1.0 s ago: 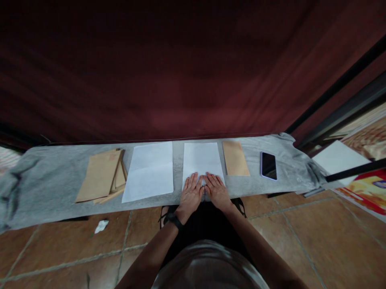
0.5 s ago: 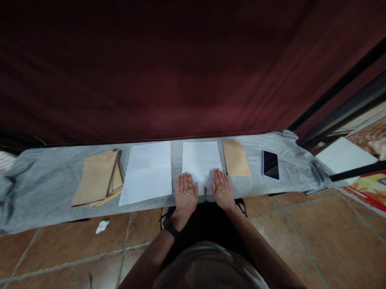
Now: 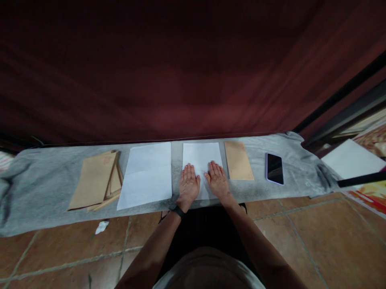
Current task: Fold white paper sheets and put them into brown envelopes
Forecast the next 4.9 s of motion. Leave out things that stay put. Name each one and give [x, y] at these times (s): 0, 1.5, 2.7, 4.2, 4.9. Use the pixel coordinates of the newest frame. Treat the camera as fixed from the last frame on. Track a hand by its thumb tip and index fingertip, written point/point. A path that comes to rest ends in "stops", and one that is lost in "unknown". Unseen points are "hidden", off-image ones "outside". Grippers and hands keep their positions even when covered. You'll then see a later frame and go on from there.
left hand: [197, 178]/[192, 167] [201, 155]/[200, 147] [202, 182]/[204, 171] [199, 199]/[200, 185] [198, 195]/[197, 181]
right hand: [206, 175]/[210, 164] [204, 152]/[205, 145] [204, 186]/[205, 174] [224, 205]/[219, 190] [216, 197]/[216, 183]

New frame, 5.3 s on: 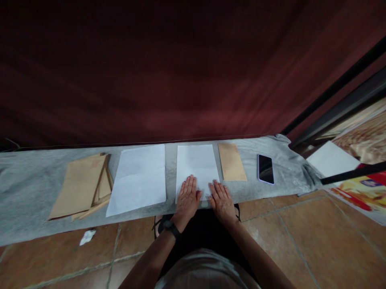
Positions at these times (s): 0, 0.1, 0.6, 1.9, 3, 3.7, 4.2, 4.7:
left hand: [199, 192]/[195, 179] [193, 193]/[188, 180] [196, 180]/[197, 168] [190, 168]/[186, 159] [188, 156]/[183, 148] [193, 190]/[192, 178] [192, 202]/[192, 189] [182, 204]/[192, 192]
right hand: [210, 198]/[210, 185] [211, 198]/[210, 185] [197, 179]/[197, 169] [201, 165]/[205, 157] [201, 154]/[205, 146] [201, 155]/[204, 148] [206, 198]/[205, 184] [209, 201]/[207, 187]

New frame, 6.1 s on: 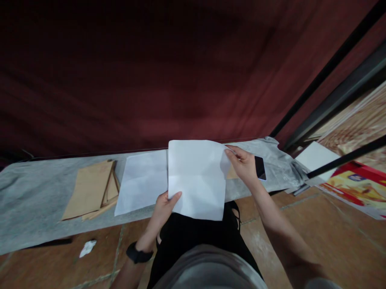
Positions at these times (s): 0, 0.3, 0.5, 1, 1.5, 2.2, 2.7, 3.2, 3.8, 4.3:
left hand: [182, 193]/[182, 194] [184, 194]/[183, 195] [184, 191]/[183, 191] [184, 187]/[183, 186] [182, 189]/[177, 181] [178, 204]/[185, 199] [180, 195]/[180, 194] [177, 186]/[175, 187] [177, 177]/[174, 178] [176, 170]/[174, 171]
right hand: [226, 152]/[222, 148] [216, 155]/[213, 154] [213, 158]/[212, 150] [203, 207]/[198, 193] [215, 202]/[203, 191] [214, 199]/[208, 196] [215, 188]/[213, 189] [210, 178]/[212, 180] [208, 171]/[211, 170] [206, 165]/[210, 163]

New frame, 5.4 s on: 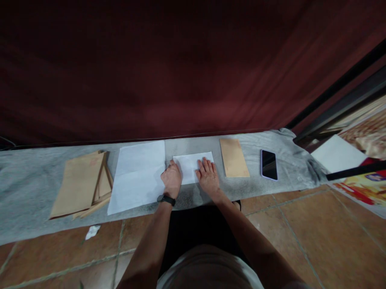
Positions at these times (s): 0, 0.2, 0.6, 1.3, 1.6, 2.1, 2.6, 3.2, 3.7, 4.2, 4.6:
left hand: [175, 166]/[172, 165] [174, 167]/[173, 162] [203, 176]/[198, 164] [191, 184]/[191, 172] [190, 186]/[191, 172] [192, 184]/[190, 171] [188, 186]/[179, 175] [194, 180]/[189, 169] [191, 181]/[187, 169] [188, 179]/[180, 168] [201, 170]/[197, 160]
right hand: [197, 172]/[199, 161] [197, 172]/[199, 161] [200, 174]/[199, 162] [198, 172]/[199, 161] [192, 185]/[190, 174] [201, 187]/[205, 175] [204, 188]/[211, 174] [205, 187]/[210, 174] [193, 176]/[192, 167] [203, 174]/[207, 163] [204, 174]/[207, 163]

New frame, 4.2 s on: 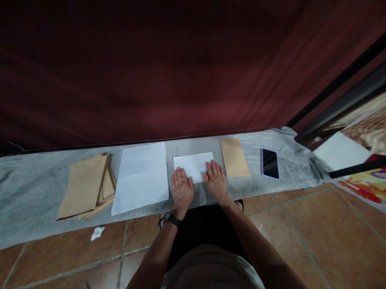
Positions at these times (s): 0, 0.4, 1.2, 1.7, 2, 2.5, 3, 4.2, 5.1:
left hand: [190, 179]/[182, 168] [202, 170]/[198, 160] [188, 168]/[183, 159] [188, 169]/[184, 158] [188, 168]/[184, 158] [189, 168]/[184, 158] [203, 181]/[201, 169] [198, 190]/[196, 175] [194, 188]/[182, 176]
right hand: [204, 174]/[208, 163] [205, 174]/[208, 163] [192, 168]/[193, 159] [200, 164]/[203, 155] [208, 164]/[214, 155] [203, 181]/[205, 169] [206, 181]/[208, 169] [202, 188]/[202, 175] [207, 185]/[213, 172]

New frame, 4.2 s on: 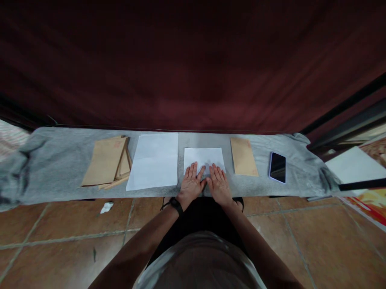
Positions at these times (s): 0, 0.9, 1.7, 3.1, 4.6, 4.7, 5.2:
left hand: [204, 181]/[204, 167] [201, 178]/[191, 166] [204, 173]/[203, 161] [204, 166]/[201, 156] [204, 163]/[201, 153] [206, 165]/[203, 155] [198, 158]/[192, 150]
right hand: [208, 180]/[210, 168] [213, 178]/[220, 167] [209, 173]/[213, 163] [214, 166]/[219, 157] [213, 156]/[219, 149] stops

